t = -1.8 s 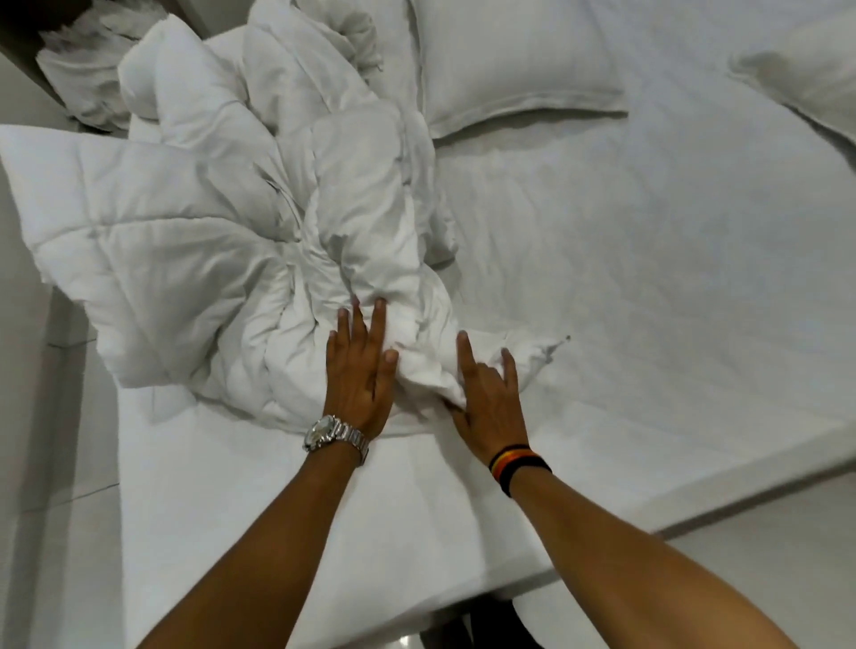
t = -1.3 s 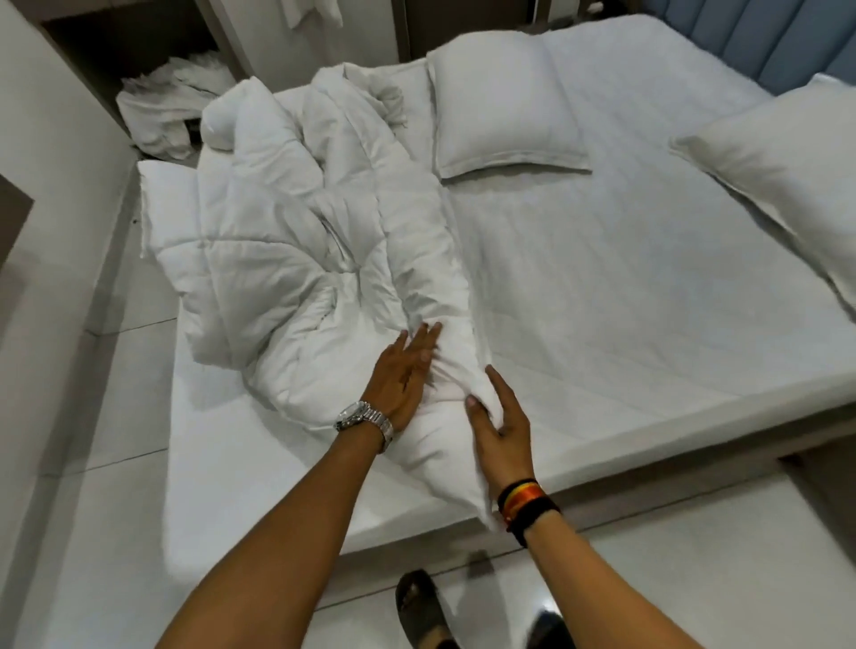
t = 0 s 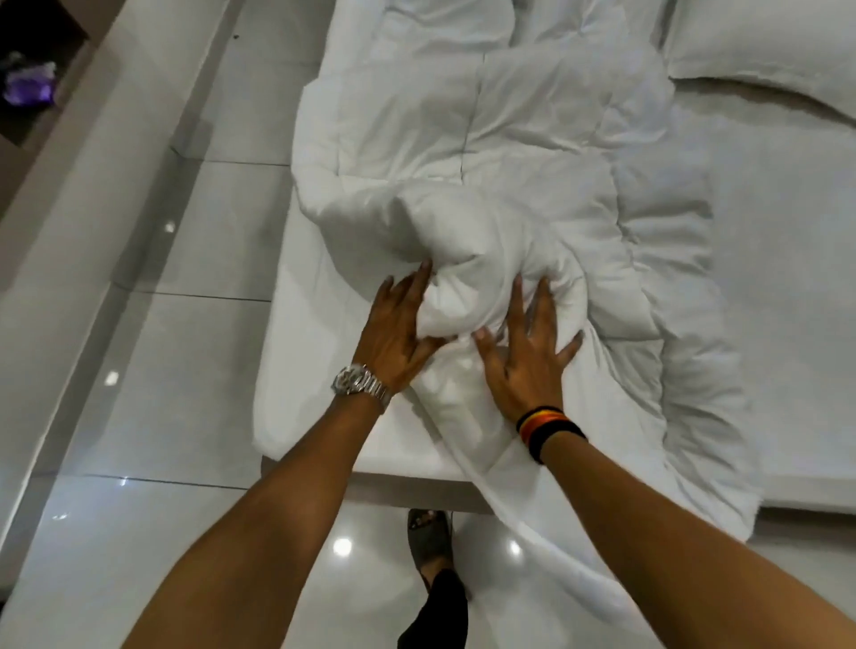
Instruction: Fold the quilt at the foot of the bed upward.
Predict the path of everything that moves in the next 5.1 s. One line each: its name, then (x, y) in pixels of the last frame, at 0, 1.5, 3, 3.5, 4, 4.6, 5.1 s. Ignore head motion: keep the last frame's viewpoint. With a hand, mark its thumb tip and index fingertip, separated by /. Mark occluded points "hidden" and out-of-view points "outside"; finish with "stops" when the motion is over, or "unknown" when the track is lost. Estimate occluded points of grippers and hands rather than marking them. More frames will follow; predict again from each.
white quilt: (515, 248) (454, 239) (408, 57) (459, 8) outside outside outside
left hand: (452, 326)/(423, 261) (301, 251)/(252, 236) (265, 9)/(259, 46) outside outside outside outside
right hand: (482, 326)/(522, 278) (386, 341)/(421, 302) (337, 125)/(385, 129) outside outside outside outside

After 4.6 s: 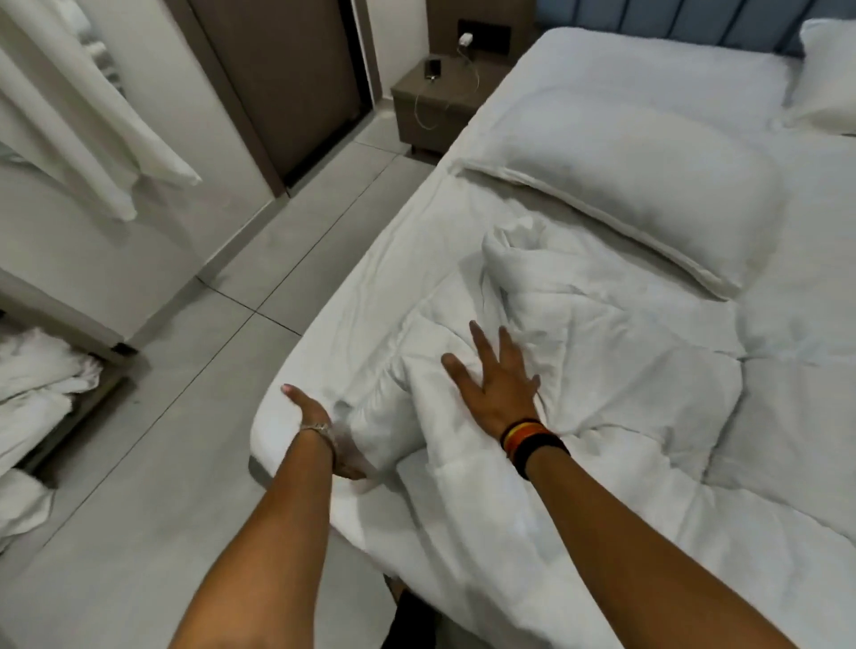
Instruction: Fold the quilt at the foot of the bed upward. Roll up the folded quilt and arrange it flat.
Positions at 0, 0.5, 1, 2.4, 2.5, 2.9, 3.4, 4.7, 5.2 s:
white quilt: (629, 435) (532, 391) (464, 369) (419, 329) (432, 323) (482, 306) (440, 285) (423, 326) (403, 326)
left hand: (272, 398)/(308, 422) (271, 311)/(310, 326) (189, 317)/(232, 348) (295, 196)/(307, 178) (339, 182)/(357, 158) (402, 216)/(460, 189) (375, 163)/(405, 151) (340, 228)/(359, 221) unknown
right hand: (447, 360)/(473, 323) (382, 362)/(423, 331) (299, 378)/(349, 357) (306, 245)/(346, 251) (338, 224)/(375, 229) (396, 223)/(427, 240) (337, 204)/(366, 226) (240, 355)/(222, 387) unknown

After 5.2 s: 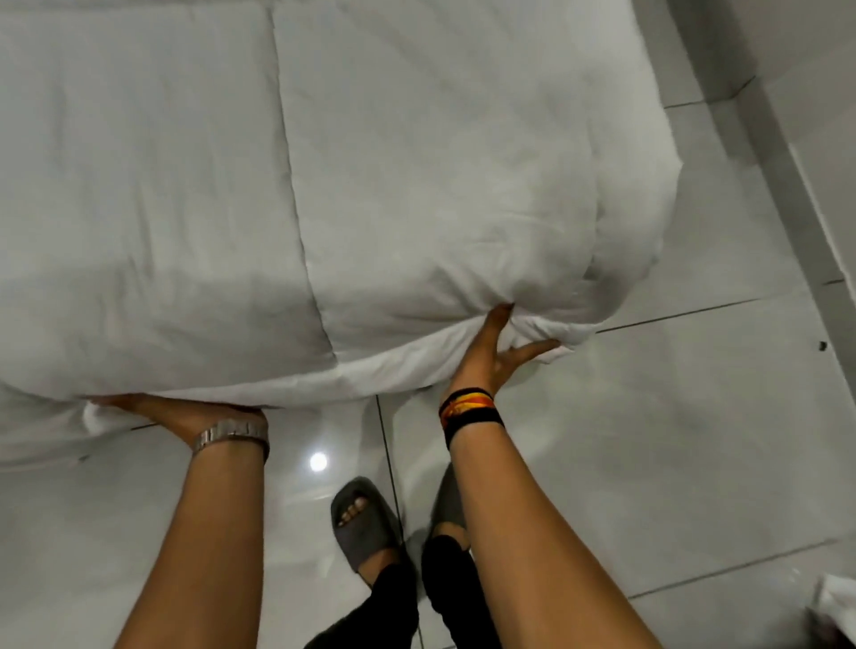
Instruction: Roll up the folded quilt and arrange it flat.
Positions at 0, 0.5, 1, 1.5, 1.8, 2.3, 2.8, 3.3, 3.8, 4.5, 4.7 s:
white quilt: (268, 75) (291, 175) outside outside outside outside outside outside outside outside outside

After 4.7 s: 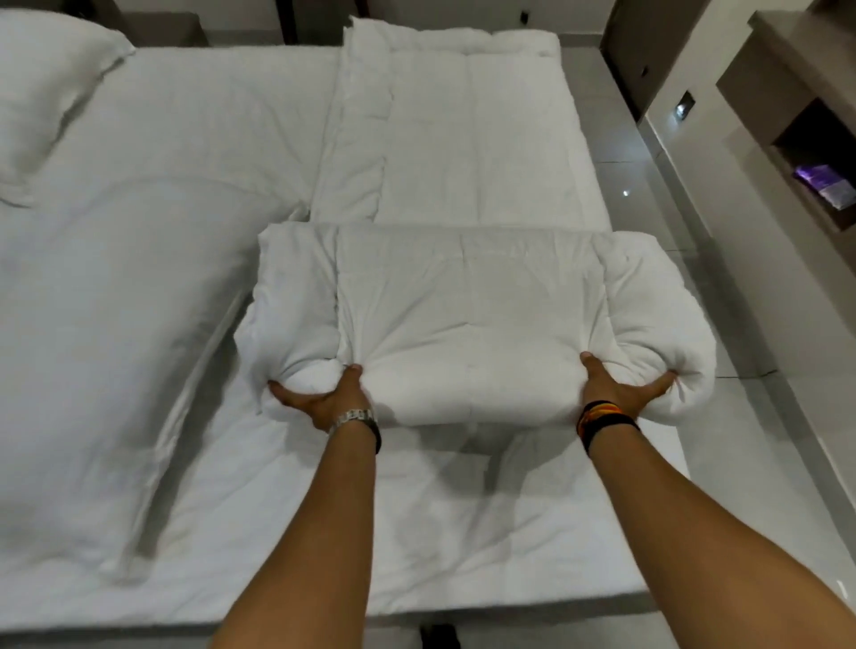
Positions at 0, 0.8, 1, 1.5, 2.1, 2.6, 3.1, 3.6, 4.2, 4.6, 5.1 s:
white quilt: (468, 268) (495, 535) (481, 394) (460, 301) (468, 332) outside (466, 386) (449, 266) (445, 292) (451, 279) (451, 293)
left hand: (365, 366)/(280, 381) outside (283, 462)/(227, 408) (340, 339)/(262, 399) (342, 399)/(243, 429) outside (396, 495)/(359, 430) (410, 221)/(370, 197) (408, 255)/(373, 226) (427, 291)/(382, 291) (457, 308)/(401, 345)
right hand: (578, 350)/(665, 373) (754, 642)/outside (685, 460)/(741, 425) (594, 341)/(651, 418) (587, 393)/(679, 440) outside (602, 488)/(661, 433) (527, 230)/(556, 192) (478, 265)/(498, 226) (460, 193)/(463, 160) (445, 219)/(452, 196)

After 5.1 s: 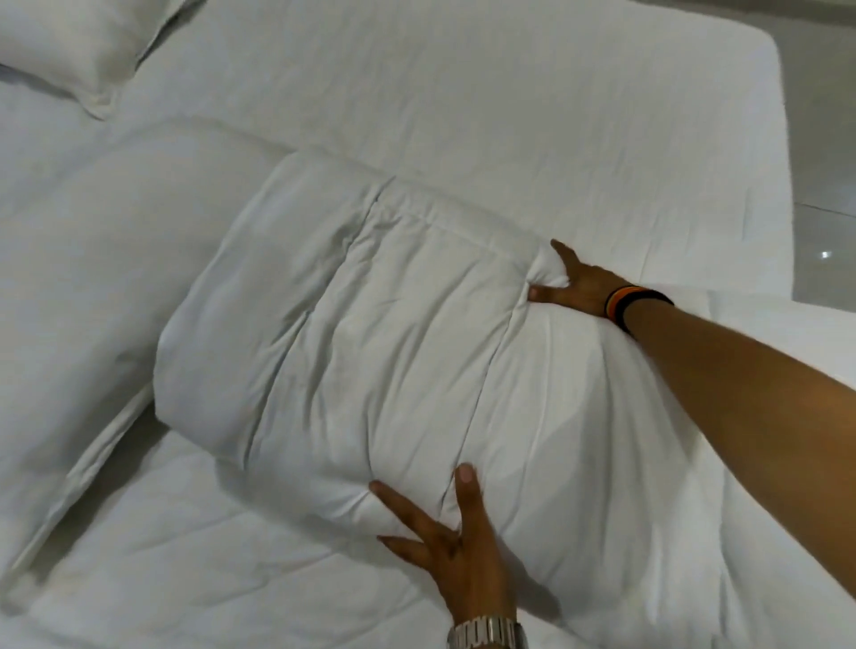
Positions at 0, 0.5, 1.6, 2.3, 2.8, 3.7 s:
white quilt: (488, 408) (504, 422) outside outside outside outside
white pillow: (94, 308) (94, 308) (94, 308) (94, 308) (94, 308) outside
left hand: (473, 469)/(374, 482) (447, 466)/(349, 457) unknown
right hand: (523, 289)/(555, 241) (555, 265)/(557, 252) unknown

